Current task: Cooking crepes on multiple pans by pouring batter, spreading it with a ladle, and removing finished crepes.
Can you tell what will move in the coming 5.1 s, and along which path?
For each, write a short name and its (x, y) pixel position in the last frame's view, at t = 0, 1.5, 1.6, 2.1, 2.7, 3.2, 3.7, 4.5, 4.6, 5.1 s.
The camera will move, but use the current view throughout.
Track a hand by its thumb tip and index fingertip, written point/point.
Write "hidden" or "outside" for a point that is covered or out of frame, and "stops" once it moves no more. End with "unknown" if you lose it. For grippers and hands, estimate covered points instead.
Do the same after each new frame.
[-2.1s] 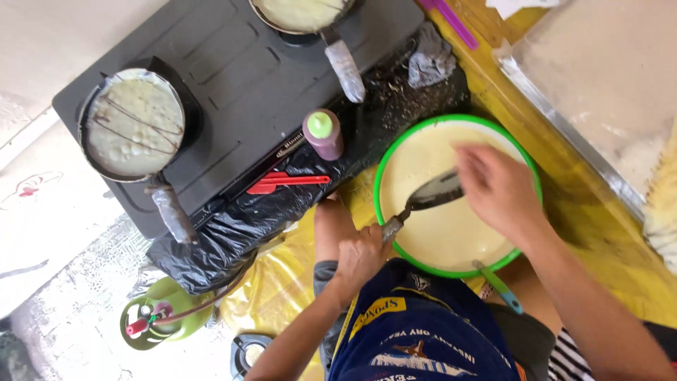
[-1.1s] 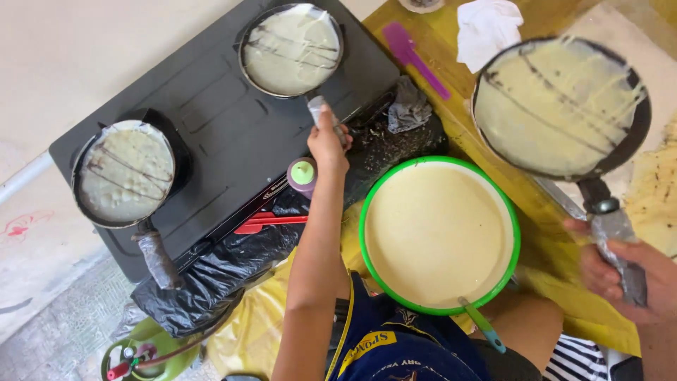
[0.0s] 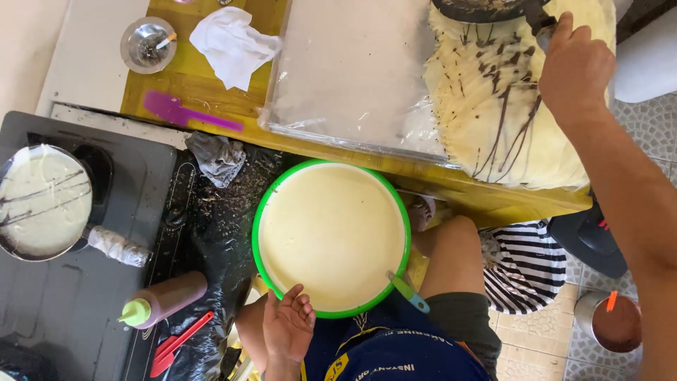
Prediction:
black frying pan with wrapped handle: (481, 8) (198, 350) (240, 330) (290, 313) (138, 371) (235, 314) (281, 279) (281, 256) (269, 257) (271, 249)
chocolate squeeze bottle with green cap: (167, 298) (235, 302) (292, 335) (361, 287) (206, 268) (173, 271) stops
ladle with green handle: (405, 290) (405, 290) (405, 290) (405, 290) (405, 290) (405, 290) (390, 236) (353, 253) (347, 246) (328, 267)
left hand: (271, 292)/(301, 288) outside outside (325, 373)/outside outside outside (296, 350)/(290, 375) (277, 309)/(290, 325) (270, 309)/(284, 326) (306, 326)/(322, 331)
right hand: (560, 66)/(568, 9) (238, 325)/(230, 268) (293, 353)/(284, 299) (365, 309)/(358, 260) (214, 292)/(203, 240) (337, 263)/(340, 244) (426, 235)/(425, 238) (424, 267)/(402, 242) (419, 261)/(398, 239) (417, 278)/(385, 265)

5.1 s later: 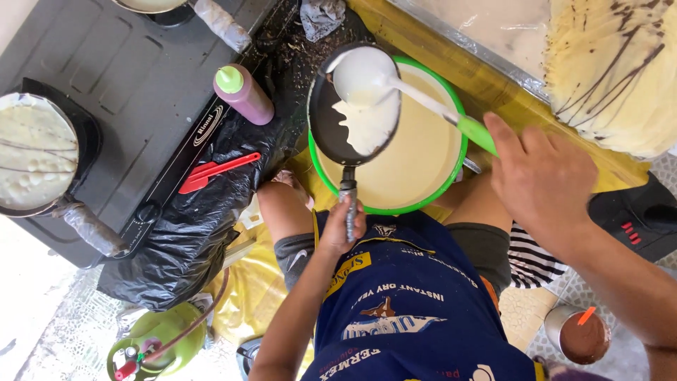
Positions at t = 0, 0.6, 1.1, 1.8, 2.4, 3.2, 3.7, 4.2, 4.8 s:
black frying pan with wrapped handle: (353, 104) (409, 137) (423, 128) (426, 128) (374, 106) (388, 125) (390, 126) (380, 141) (105, 122)
black frying pan with wrapped handle: (34, 153) (34, 153) (34, 153) (34, 153) (34, 153) (34, 153) (34, 153) (34, 153) (40, 63)
ladle with green handle: (436, 107) (464, 129) (500, 119) (497, 121) (481, 160) (437, 197) hidden hidden (445, 209)
left hand: (348, 198)/(359, 209) (377, 176)/(371, 199) (383, 211)/(376, 222) (381, 216)/(377, 229) (340, 195)/(315, 207) (337, 188)/(319, 198) (333, 198)/(333, 201) (297, 180)/(292, 184) (161, 200)/(178, 209)
right hand: (510, 150)/(492, 121) (515, 180)/(514, 144) (549, 187)/(547, 149) (556, 188)/(551, 147) (513, 200)/(513, 176) (440, 215)/(450, 205) (411, 209)/(415, 187) (108, 232)/(143, 221) (148, 174)/(133, 167)

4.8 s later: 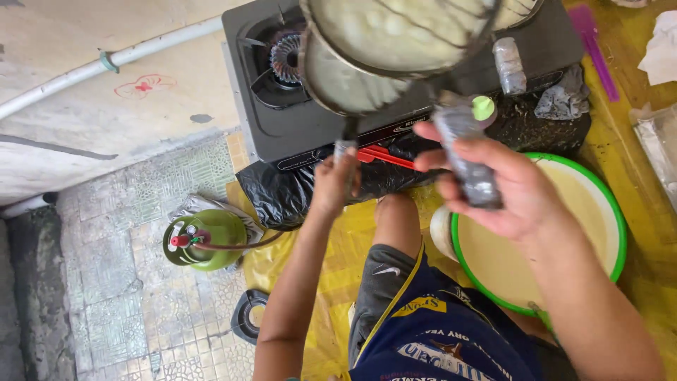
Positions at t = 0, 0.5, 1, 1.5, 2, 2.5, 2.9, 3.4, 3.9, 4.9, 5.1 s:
black frying pan with wrapped handle: (354, 72) (285, 63) stops
black frying pan with wrapped handle: (402, 21) (596, 187) outside outside outside (451, 112) (347, 161) (481, 222) (527, 241) (451, 182) (492, 214)
chocolate squeeze bottle with green cap: (483, 110) (483, 110) (483, 110) (483, 110) (483, 110) (473, 119) (465, 125) (537, 263) (623, 310) (442, 125) (442, 125)
left hand: (355, 153)/(355, 167) (269, 138)/(301, 147) (361, 216)/(371, 239) (381, 230)/(384, 248) (416, 252)/(419, 266) (528, 288)/(522, 257) (362, 277)/(356, 278) (434, 285)/(415, 301) (466, 299)/(446, 309) (409, 278)/(394, 282) (437, 275)/(414, 285)
right hand: (456, 153)/(423, 134) (617, 332)/(576, 290) outside outside outside (518, 259)/(475, 260) (435, 141)/(482, 117) (527, 274)/(535, 241) (587, 315)/(613, 284) (503, 276)/(522, 267) (542, 330)/(556, 328)

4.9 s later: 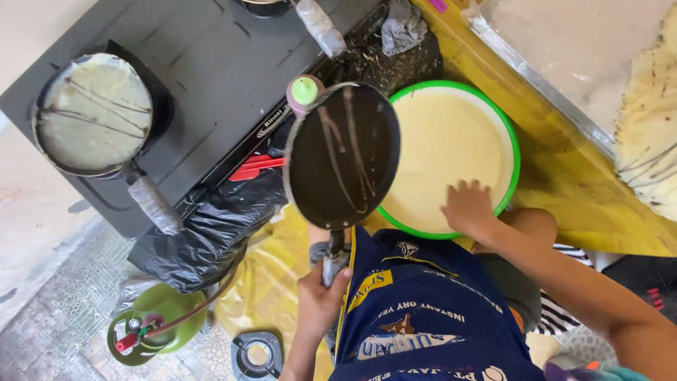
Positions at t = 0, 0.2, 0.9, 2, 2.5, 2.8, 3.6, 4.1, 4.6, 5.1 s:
black frying pan with wrapped handle: (342, 156) (396, 165) (413, 145) (424, 138) (477, 122) (478, 170) (522, 169) (512, 157) (500, 146) (492, 143)
ladle with green handle: (486, 227) (485, 224) (569, 180) (565, 146) (548, 176) (546, 171) (607, 180) (638, 177) (620, 200) (603, 194)
left hand: (346, 270)/(335, 281) (372, 250)/(357, 270) (376, 217)/(352, 233) (395, 216)/(403, 234) (427, 192)/(427, 217) (440, 198)/(423, 220) (452, 249)/(440, 261) (441, 242)/(432, 255) (432, 237)/(424, 250) (427, 233)/(420, 247)
right hand: (438, 208)/(450, 191) (492, 233)/(502, 225) (618, 204)/(613, 192) (608, 179)/(592, 161) (607, 230)/(593, 199) (584, 232)/(587, 196) (656, 250)/(653, 220) outside outside (673, 268)/outside

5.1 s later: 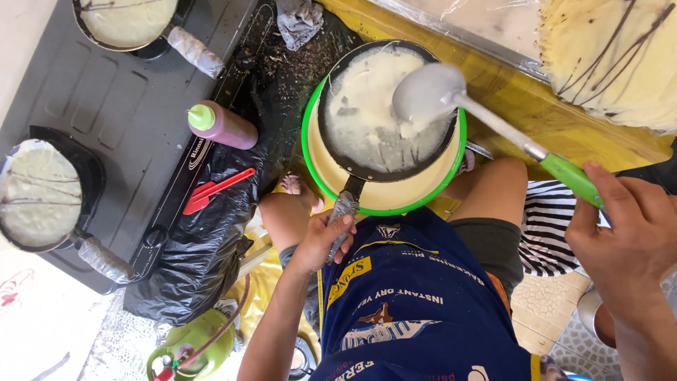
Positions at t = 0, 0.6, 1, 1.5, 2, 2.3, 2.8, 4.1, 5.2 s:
black frying pan with wrapped handle: (127, 14) (127, 14) (127, 14) (127, 14) (127, 14) outside outside outside (179, 211)
black frying pan with wrapped handle: (387, 111) (356, 109) (363, 104) (397, 125) (355, 138) (348, 128) outside (217, 67) (217, 67)
chocolate squeeze bottle with green cap: (223, 125) (223, 125) (223, 125) (223, 125) (223, 125) (223, 125) (223, 125) (223, 125) (242, 117)
ladle with green handle: (506, 130) (465, 159) (452, 165) (445, 185) (458, 196) stops
left hand: (349, 217)/(351, 232) (323, 209)/(302, 226) (323, 206)/(302, 209) (337, 199)/(316, 214) (352, 210)/(352, 228) (354, 196)/(356, 214) (206, 44)/(228, 59) (338, 158)/(357, 158) (255, 289)/(263, 297)
right hand: (596, 187)/(592, 167) (503, 191)/(501, 166) (487, 197)/(477, 174) (463, 202)/(457, 191) (398, 132)/(397, 120) (189, 37)/(202, 60) outside/(330, 3) outside (237, 141)/(248, 91)

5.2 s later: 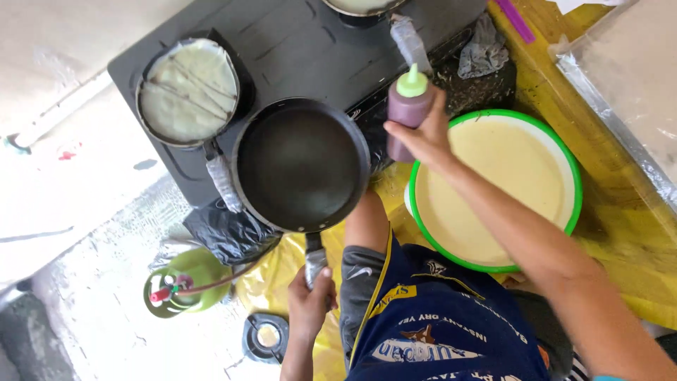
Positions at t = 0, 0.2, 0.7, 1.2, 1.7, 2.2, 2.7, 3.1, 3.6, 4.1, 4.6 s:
black frying pan with wrapped handle: (300, 165) (404, 177) (501, 208) (352, 142) (344, 148) (483, 193) (488, 168) (516, 177) (502, 170) (540, 159) (546, 220)
chocolate squeeze bottle with green cap: (408, 113) (487, 215) (580, 245) (495, 145) (435, 129) (386, 117) stops
ladle with green handle: (536, 278) (536, 278) (536, 278) (536, 278) (542, 264) (548, 250) (619, 245) (589, 227) (633, 197) (603, 232) (586, 231)
left hand: (328, 269)/(328, 280) (384, 264)/(378, 278) (450, 279)/(433, 287) (360, 264)/(357, 275) (366, 277)/(362, 279) (436, 254)/(414, 266) (426, 222)/(401, 219) (460, 216)/(441, 231) (438, 230)/(442, 246) (474, 230)/(468, 247) (489, 251)/(467, 263)
right hand: (386, 131)/(422, 92) (460, 238)/(476, 187) (555, 262)/(582, 224) (469, 166)/(498, 113) (419, 171)/(435, 145) (559, 263)/(559, 262) (671, 292)/(668, 267) (632, 281)/(635, 253) (667, 253)/(669, 227) (655, 298)/(652, 267) (616, 286)/(623, 258)

